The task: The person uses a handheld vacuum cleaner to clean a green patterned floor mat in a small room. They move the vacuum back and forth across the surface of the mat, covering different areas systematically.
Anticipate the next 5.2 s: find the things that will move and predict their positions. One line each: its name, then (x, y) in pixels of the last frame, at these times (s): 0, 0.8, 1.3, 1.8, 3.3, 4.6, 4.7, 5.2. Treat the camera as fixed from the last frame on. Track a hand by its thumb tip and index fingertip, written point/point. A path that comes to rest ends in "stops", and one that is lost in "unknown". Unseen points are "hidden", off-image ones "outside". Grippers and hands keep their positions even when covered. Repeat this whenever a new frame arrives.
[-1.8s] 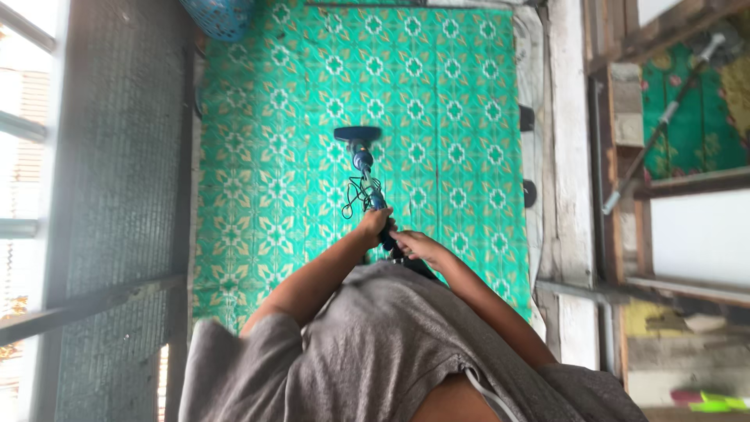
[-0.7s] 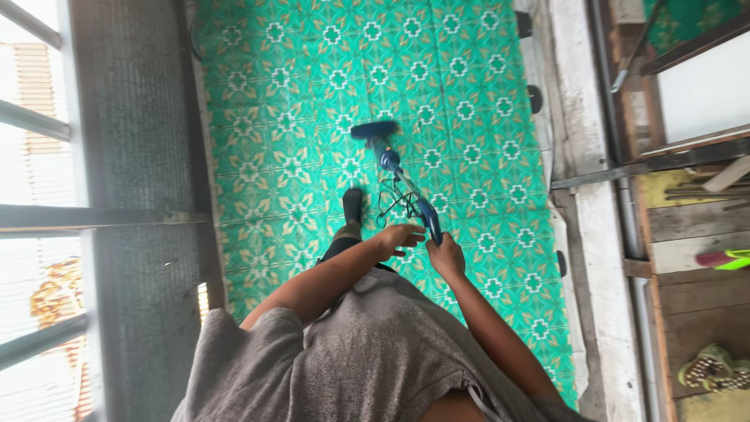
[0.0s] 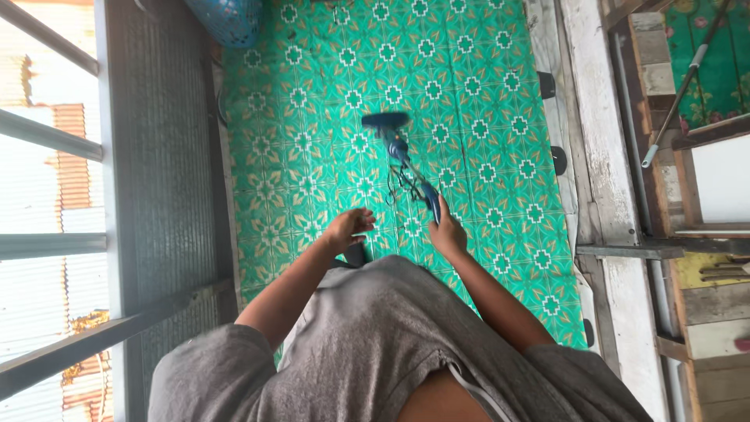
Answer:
blue stick vacuum cleaner: (402, 158) (383, 25) (401, 70) (424, 168) (429, 232) (404, 49) (402, 54) (414, 87)
left hand: (363, 211)/(370, 214) (332, 87)/(341, 91) (344, 103)/(353, 107) (374, 214)/(384, 216) (419, 272)/(426, 277) (355, 106)/(365, 109) (356, 104)/(364, 108) (370, 127)/(379, 130)
right hand: (432, 223)/(444, 194) (412, 73)/(415, 40) (443, 117)/(444, 83) (469, 241)/(471, 207) (463, 312)/(468, 279) (429, 102)/(434, 70) (427, 104)/(432, 71) (445, 141)/(449, 109)

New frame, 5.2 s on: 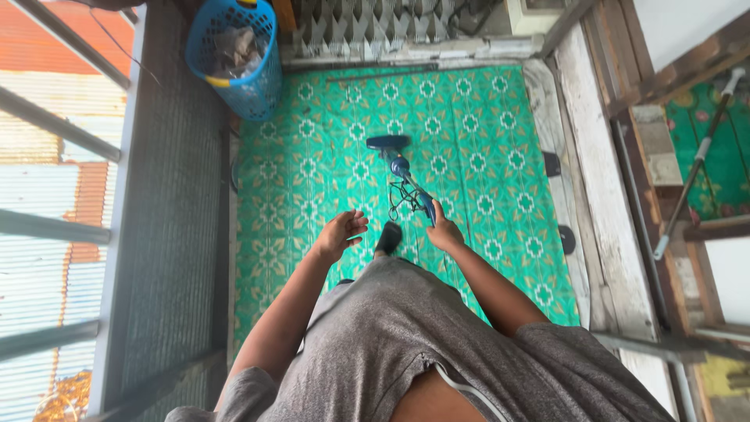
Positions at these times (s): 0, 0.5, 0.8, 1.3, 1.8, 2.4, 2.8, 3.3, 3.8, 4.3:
blue stick vacuum cleaner: (402, 171) (410, 269) (408, 329) (410, 411) (406, 353) (408, 215) (405, 145) (395, 106) (405, 158) (404, 278)
left hand: (350, 212)/(360, 215) (365, 315)/(378, 317) (378, 376)/(390, 379) outside (398, 400)/(406, 406) (373, 270)/(381, 274) (360, 208)/(370, 211) (364, 148)/(373, 152) (381, 186)/(388, 192) (411, 313)/(414, 317)
right hand: (430, 227)/(436, 196) (443, 343)/(450, 307) (445, 413)/(451, 371) outside outside/(443, 408) (425, 286)/(437, 254) (427, 209)/(436, 179) (425, 157)/(429, 129) (436, 212)/(444, 183) (434, 367)/(447, 328)

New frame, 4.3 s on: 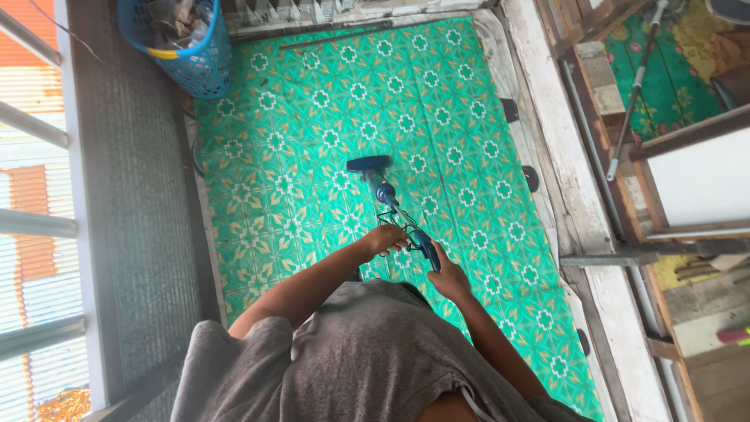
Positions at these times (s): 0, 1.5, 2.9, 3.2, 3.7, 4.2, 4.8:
blue stick vacuum cleaner: (389, 200) (394, 226) (334, 23) (331, 43) (347, 122) (350, 131) (334, 57)
left hand: (402, 233)/(405, 237) (428, 295)/(435, 288) (361, 61)/(365, 72) (344, 91)/(342, 104) (361, 189)/(360, 201) (363, 195)/(361, 208) (356, 109)/(354, 123)
right hand: (432, 274)/(437, 239) (433, 312)/(440, 306) (362, 84)/(363, 89) (388, 80)/(386, 89) (382, 128)/(380, 137) (399, 135)/(394, 141) (403, 80)/(398, 87)

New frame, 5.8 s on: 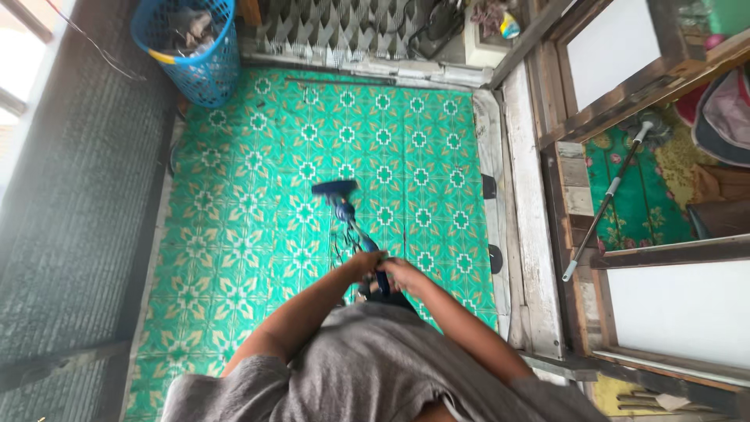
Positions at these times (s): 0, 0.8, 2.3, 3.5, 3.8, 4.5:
blue stick vacuum cleaner: (348, 218) (383, 377) (378, 219) (381, 173) (393, 231) (407, 377)
left hand: (389, 249)/(383, 264) outside (334, 267)/(341, 285) (325, 199)/(337, 215) (339, 256)/(347, 272) (380, 421)/outside
right hand: (376, 263)/(373, 265) outside (391, 261)/(400, 272) (411, 202)/(417, 190) (424, 275)/(432, 259) outside

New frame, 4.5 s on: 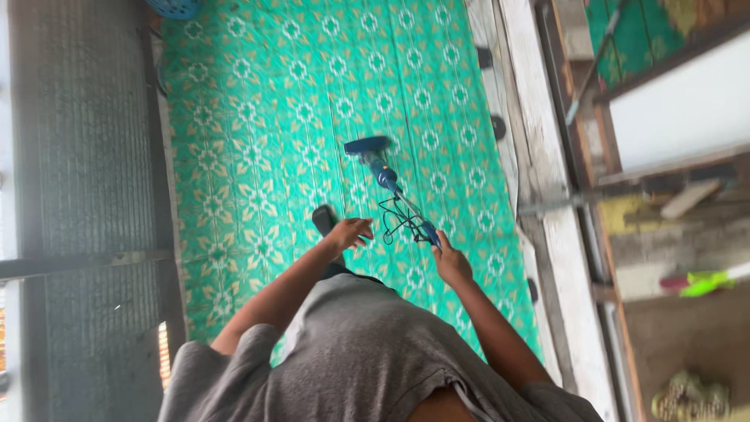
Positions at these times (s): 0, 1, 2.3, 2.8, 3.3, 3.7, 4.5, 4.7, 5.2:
blue stick vacuum cleaner: (390, 184) (389, 183) outside outside (386, 57) (407, 154) (447, 215) (455, 217) (437, 169)
left hand: (367, 219)/(370, 233) (372, 209)/(373, 223) (307, 21)/(315, 39) (306, 9)/(315, 28) (333, 83)/(339, 100) (347, 175)/(353, 189) (431, 240)/(431, 255) (441, 237)/(440, 250) (415, 195)/(417, 210)
right hand: (434, 248)/(440, 230) (418, 246)/(427, 229) (385, 5)/outside (401, 13)/(406, 2) (428, 108)/(435, 93) (455, 212)/(462, 195) (487, 296)/(494, 280) (494, 296)/(501, 278) (460, 237)/(469, 223)

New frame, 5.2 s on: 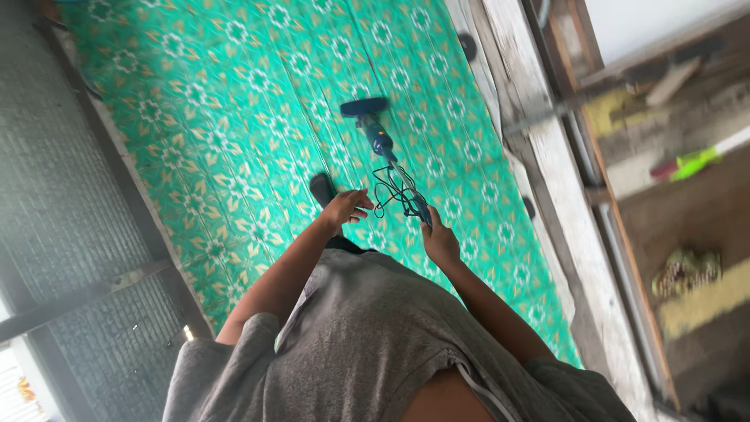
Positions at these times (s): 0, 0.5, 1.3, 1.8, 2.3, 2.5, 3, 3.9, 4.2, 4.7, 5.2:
blue stick vacuum cleaner: (386, 151) (366, 90) outside outside (352, 80) (355, 107) (352, 132) (347, 96) (356, 59) (352, 16) (357, 11)
left hand: (363, 189)/(370, 204) (316, 137)/(325, 151) (241, 5)/(257, 22) (277, 11)/(288, 32) (359, 135)/(357, 142) (374, 169)/(374, 164) (379, 212)/(389, 203) (370, 159)/(372, 154) (366, 109)/(374, 101) (356, 70)/(365, 61) (364, 60)/(371, 49)
right hand: (423, 224)/(431, 206) (411, 152)/(418, 135) outside (357, 43)/(365, 30) (382, 152)/(391, 136) (380, 177)/(391, 162) (380, 203)/(387, 202) (366, 151)/(373, 157) (366, 124)/(375, 118) (356, 67)/(368, 65) (362, 72)/(374, 68)

